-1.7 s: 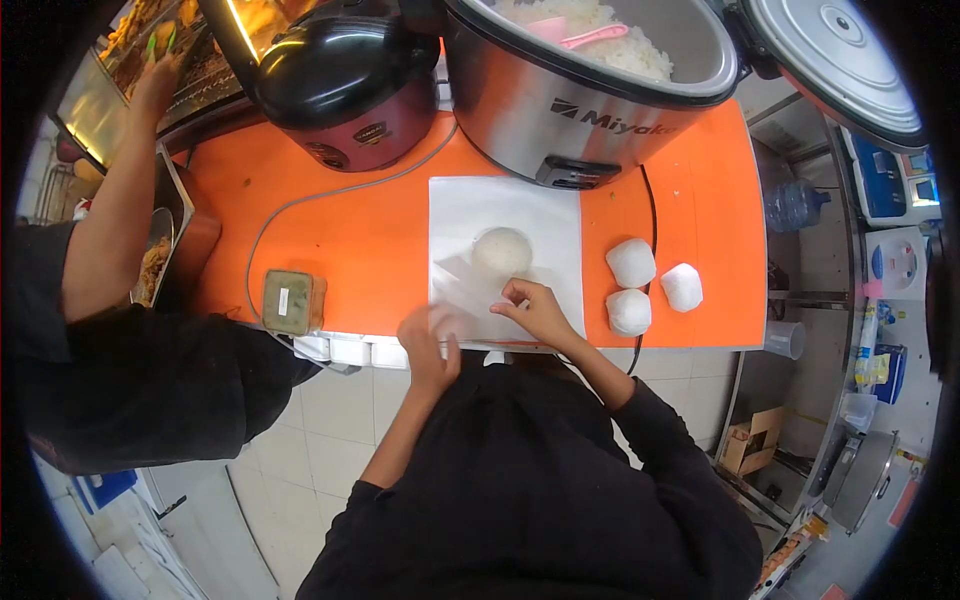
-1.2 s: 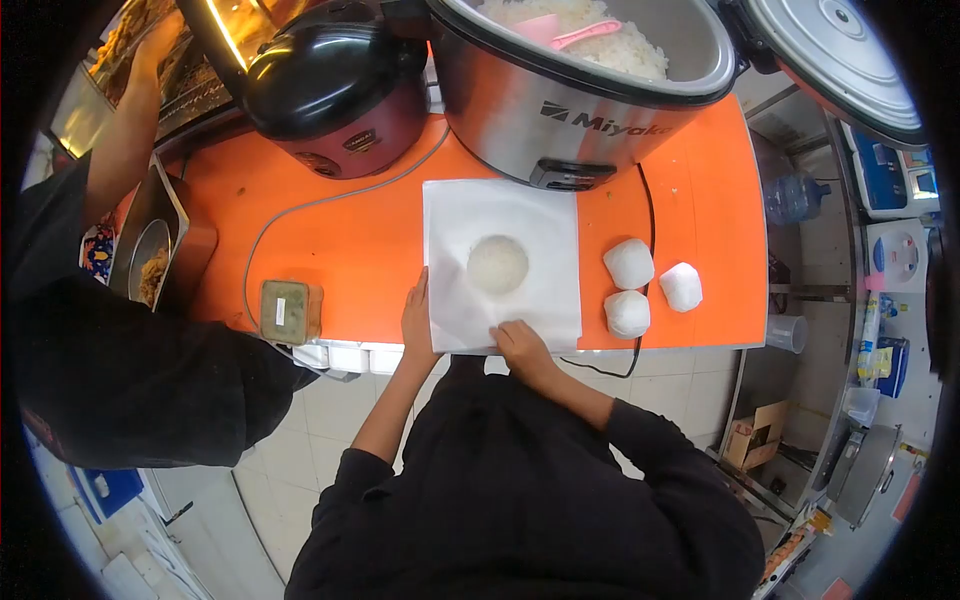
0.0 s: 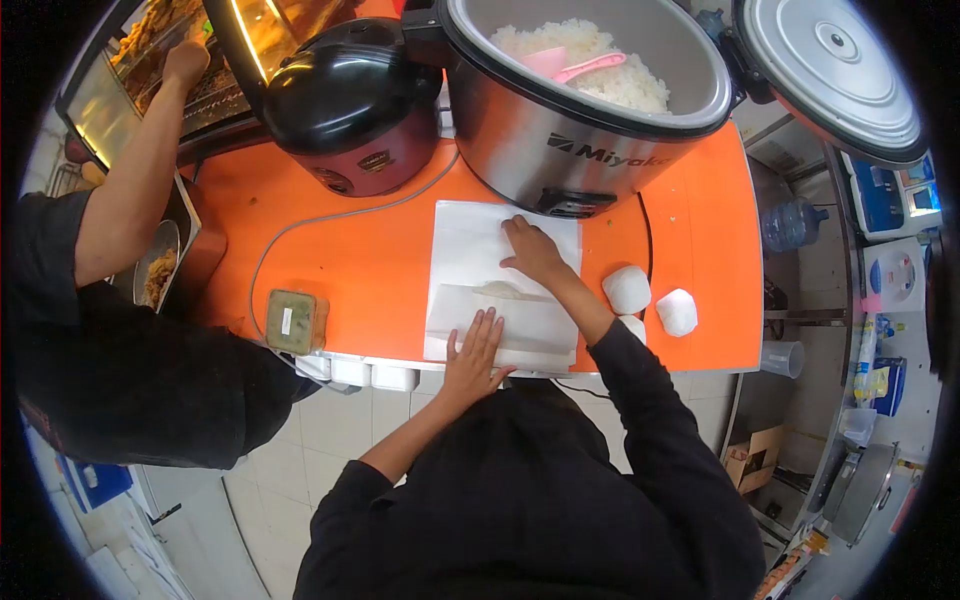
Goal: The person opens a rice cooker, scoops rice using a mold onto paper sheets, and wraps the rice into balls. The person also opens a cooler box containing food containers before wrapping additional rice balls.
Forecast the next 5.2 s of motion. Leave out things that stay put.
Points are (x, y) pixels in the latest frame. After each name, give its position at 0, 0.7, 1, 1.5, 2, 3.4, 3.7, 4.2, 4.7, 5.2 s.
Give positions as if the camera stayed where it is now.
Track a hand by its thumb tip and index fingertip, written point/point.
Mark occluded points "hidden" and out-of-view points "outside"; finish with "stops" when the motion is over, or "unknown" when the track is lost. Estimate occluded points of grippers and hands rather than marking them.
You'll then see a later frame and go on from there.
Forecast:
pink rice scoop mold: (564, 64) (564, 64) (564, 64) (564, 64) (564, 64) (564, 64) (554, 57) (557, 51) (538, 74) (575, 129)
white paper wrapper with rice portion: (502, 306) (504, 315) (499, 319) (499, 302) (505, 295) (689, 262) stops
left hand: (515, 362)/(499, 316) (522, 362)/(504, 321) (489, 342)/(483, 311) (469, 303)/(469, 297) (470, 293)/(486, 263) (481, 295)/(468, 262) (484, 304)/(472, 275) (431, 122)/(420, 95) outside outside
right hand: (503, 251)/(508, 219) (503, 322)/(498, 303) (496, 351)/(507, 314) (534, 312)/(545, 291) (532, 300)/(531, 283) (712, 270)/(722, 267) (629, 42)/(612, 38) (580, 45)/(580, 33) (546, 43)/(555, 52) (587, 60)/(596, 83)

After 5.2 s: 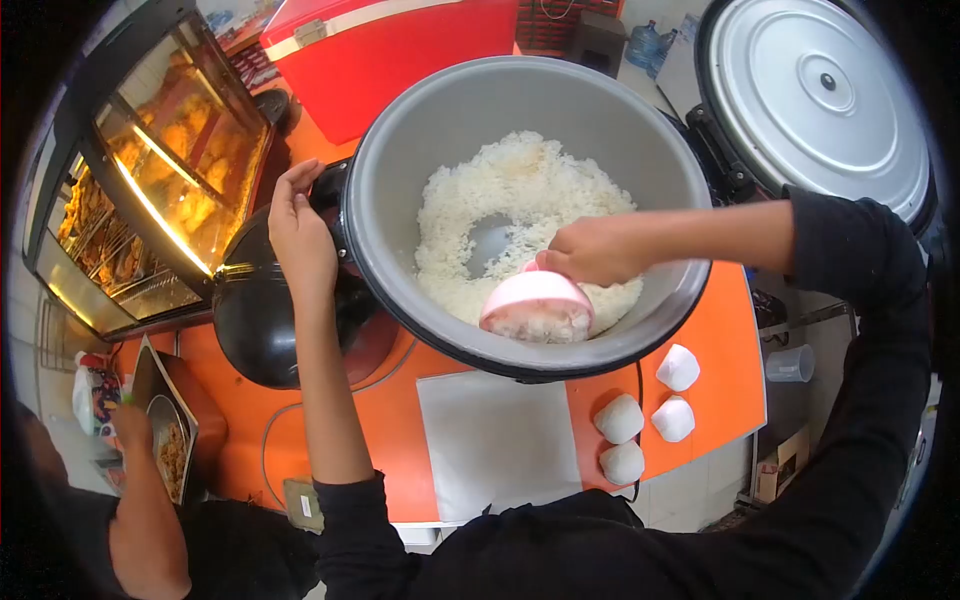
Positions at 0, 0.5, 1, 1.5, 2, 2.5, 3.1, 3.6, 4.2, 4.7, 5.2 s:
pink rice scoop mold: (537, 300) (491, 201) (484, 296) (536, 271) (642, 308) (517, 409) (501, 433) (529, 208) stops
white paper wrapper with rice portion: (498, 442) (498, 442) (498, 442) (498, 442) (498, 442) (498, 442) (498, 442) (498, 442) (502, 460) stops
left hand: (298, 186)/(314, 160) (300, 191)/(313, 164) (297, 194)/(311, 164) (288, 201)/(294, 172) (475, 482)/(449, 464) (496, 490)/(440, 460) (484, 495)/(431, 468) (452, 508)/(456, 499) (472, 505)/(449, 470) (439, 483)/(443, 483) (523, 511)/(503, 484)
right hand: (536, 250)/(551, 262) (500, 192)/(511, 198) (492, 262)/(519, 275) (542, 266)/(577, 278) (642, 361)/(628, 391) (510, 426)/(526, 411) (502, 483)/(519, 449) (532, 225)/(521, 186) (514, 516)/(504, 510) (560, 466)/(566, 467) (490, 421)/(484, 393)

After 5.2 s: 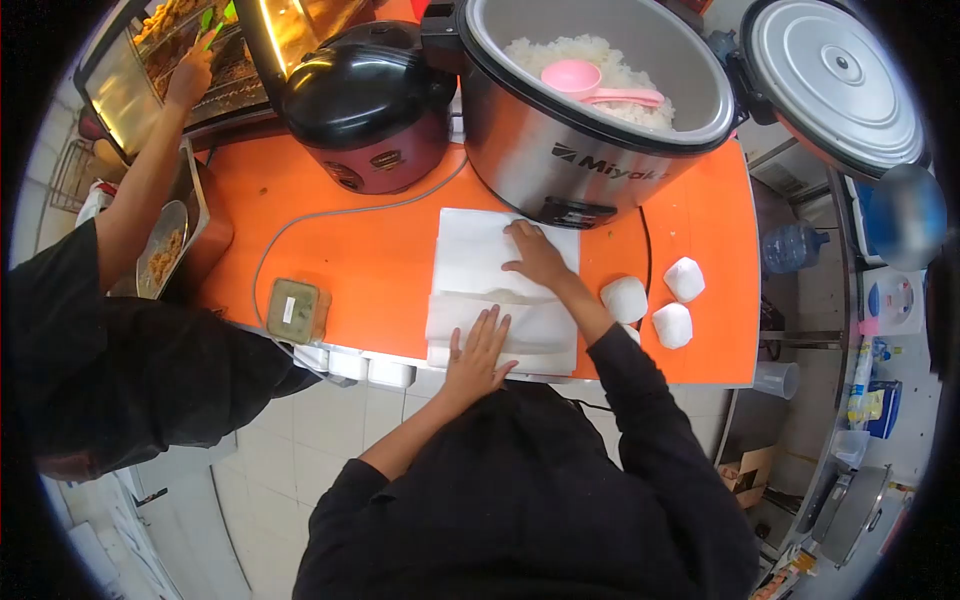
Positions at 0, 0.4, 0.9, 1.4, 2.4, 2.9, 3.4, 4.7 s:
white paper wrapper with rice portion: (502, 315) (503, 315) (503, 325) (500, 327) (498, 305) (509, 295) (538, 286) (703, 326)
left hand: (516, 357)/(505, 314) (535, 359)/(508, 310) (494, 357)/(493, 320) (424, 294)/(435, 287) (474, 295)/(470, 270) (484, 304)/(488, 271) (536, 313)/(529, 262) (414, 145)/(372, 117)
right hand: (505, 260)/(508, 228) (506, 282)/(511, 261) (500, 339)/(497, 318) (502, 350)/(494, 321) (531, 294)/(538, 281) (533, 301)/(532, 280) (548, 281)/(548, 269) (657, 72)/(643, 63)

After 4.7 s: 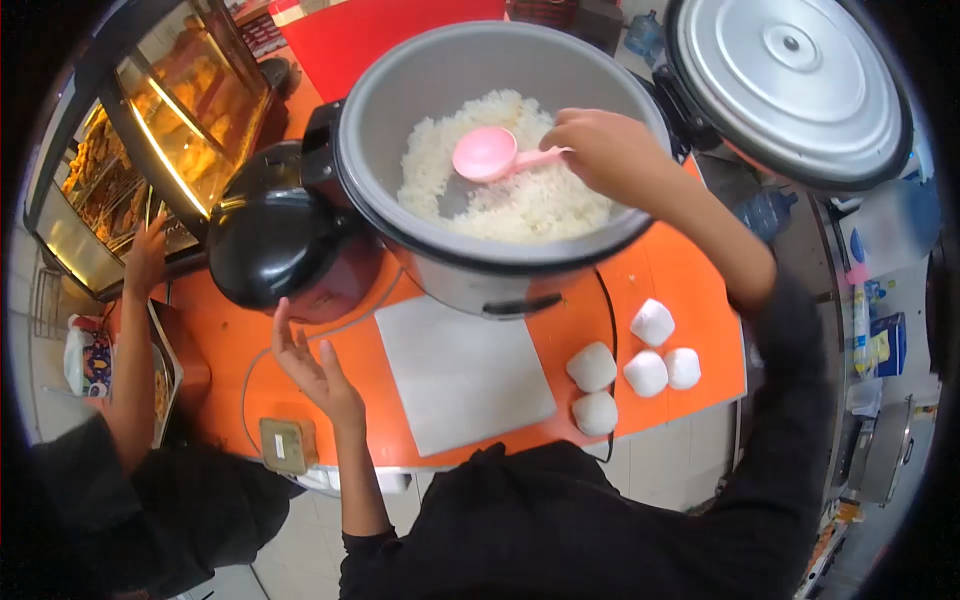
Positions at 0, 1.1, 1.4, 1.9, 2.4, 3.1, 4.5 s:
pink rice scoop mold: (499, 154) (574, 136) (576, 155) (581, 207) (464, 142) (476, 230) (577, 307)
left hand: (327, 333)/(280, 308) (315, 105)/(319, 97) (312, 108)/(324, 99) (303, 112)/(321, 101) (302, 112)/(322, 100) (304, 111)/(324, 100) (467, 418)/(427, 387)
right hand: (572, 150)/(554, 142) (568, 124)/(561, 116) (550, 135)/(553, 129) (548, 178)/(572, 178) (453, 107)/(475, 114) (490, 192)/(502, 209) (540, 301)/(520, 325)

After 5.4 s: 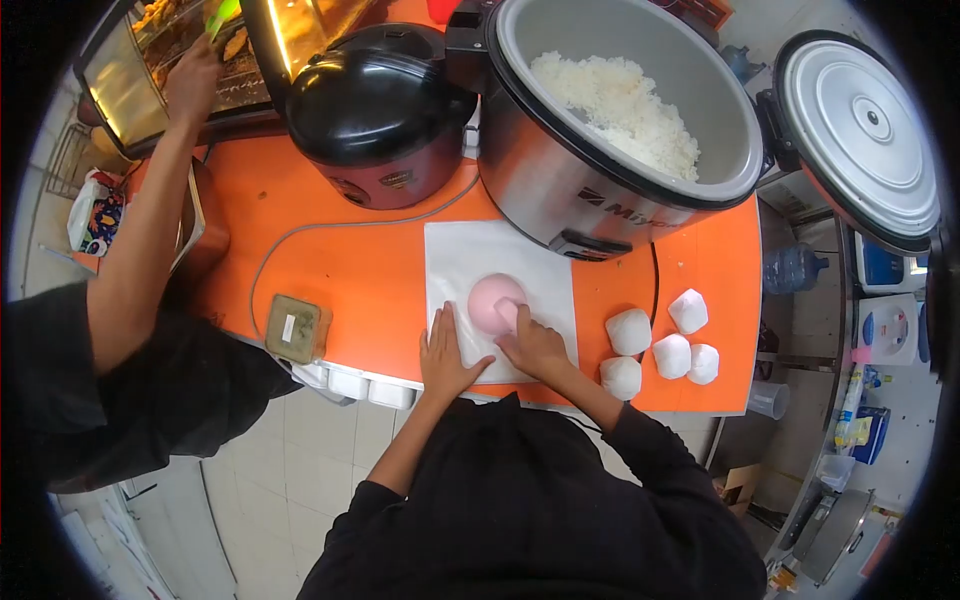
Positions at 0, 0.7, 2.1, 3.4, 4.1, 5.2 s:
pink rice scoop mold: (498, 304) (691, 57) (611, 116) stops
white paper wrapper with rice portion: (499, 304) (499, 304) (503, 343) (501, 344) (504, 347) (513, 333)
left hand: (493, 355)/(449, 303) (450, 372)/(455, 355) (436, 330)/(438, 345) (533, 372)/(500, 336) (458, 346)/(467, 334) (489, 338)/(483, 294)
right hand: (512, 329)/(517, 303) (724, 89)/(730, 69) (556, 328)/(557, 331) (512, 348)/(505, 338) (529, 363)/(539, 334) (525, 342)/(542, 306)

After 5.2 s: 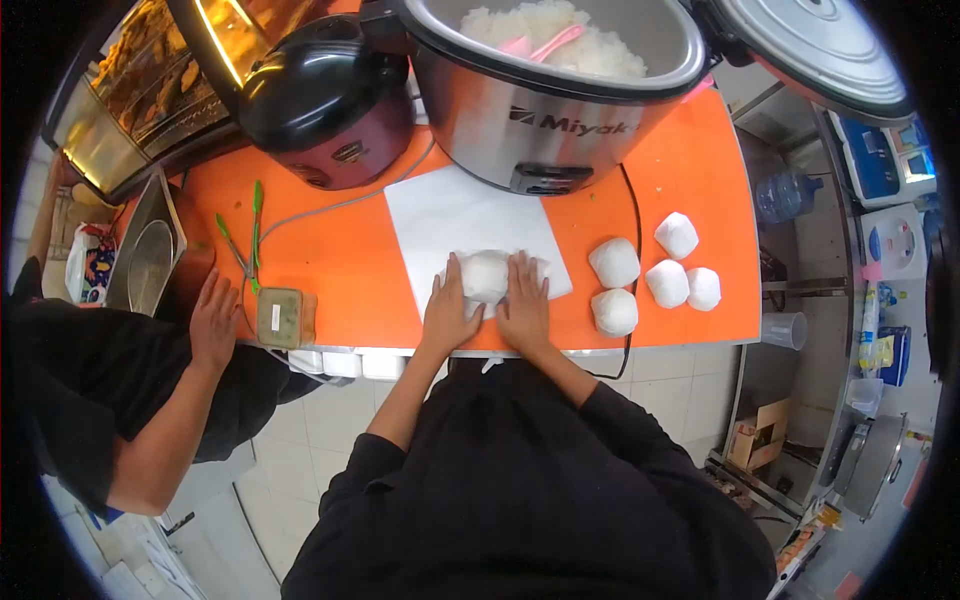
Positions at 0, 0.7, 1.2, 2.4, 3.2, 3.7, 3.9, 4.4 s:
pink rice scoop mold: (535, 46) (535, 46) (535, 46) (544, 6) (569, 78) (525, 22) (519, 29) (487, 61)
white paper wrapper with rice portion: (485, 276) (559, 278) (636, 213) hidden (619, 184) stops
left hand: (468, 290)/(451, 246) (536, 265)/(519, 239) (462, 269)/(437, 240) outside outside stops
right hand: (506, 289)/(515, 249) (539, 281)/(556, 246) (622, 203)/(642, 196) (560, 0)/(570, 1) (553, 59)/(577, 74) (527, 5)/(555, 30) (523, 29)/(541, 31) (523, 59)/(524, 74)

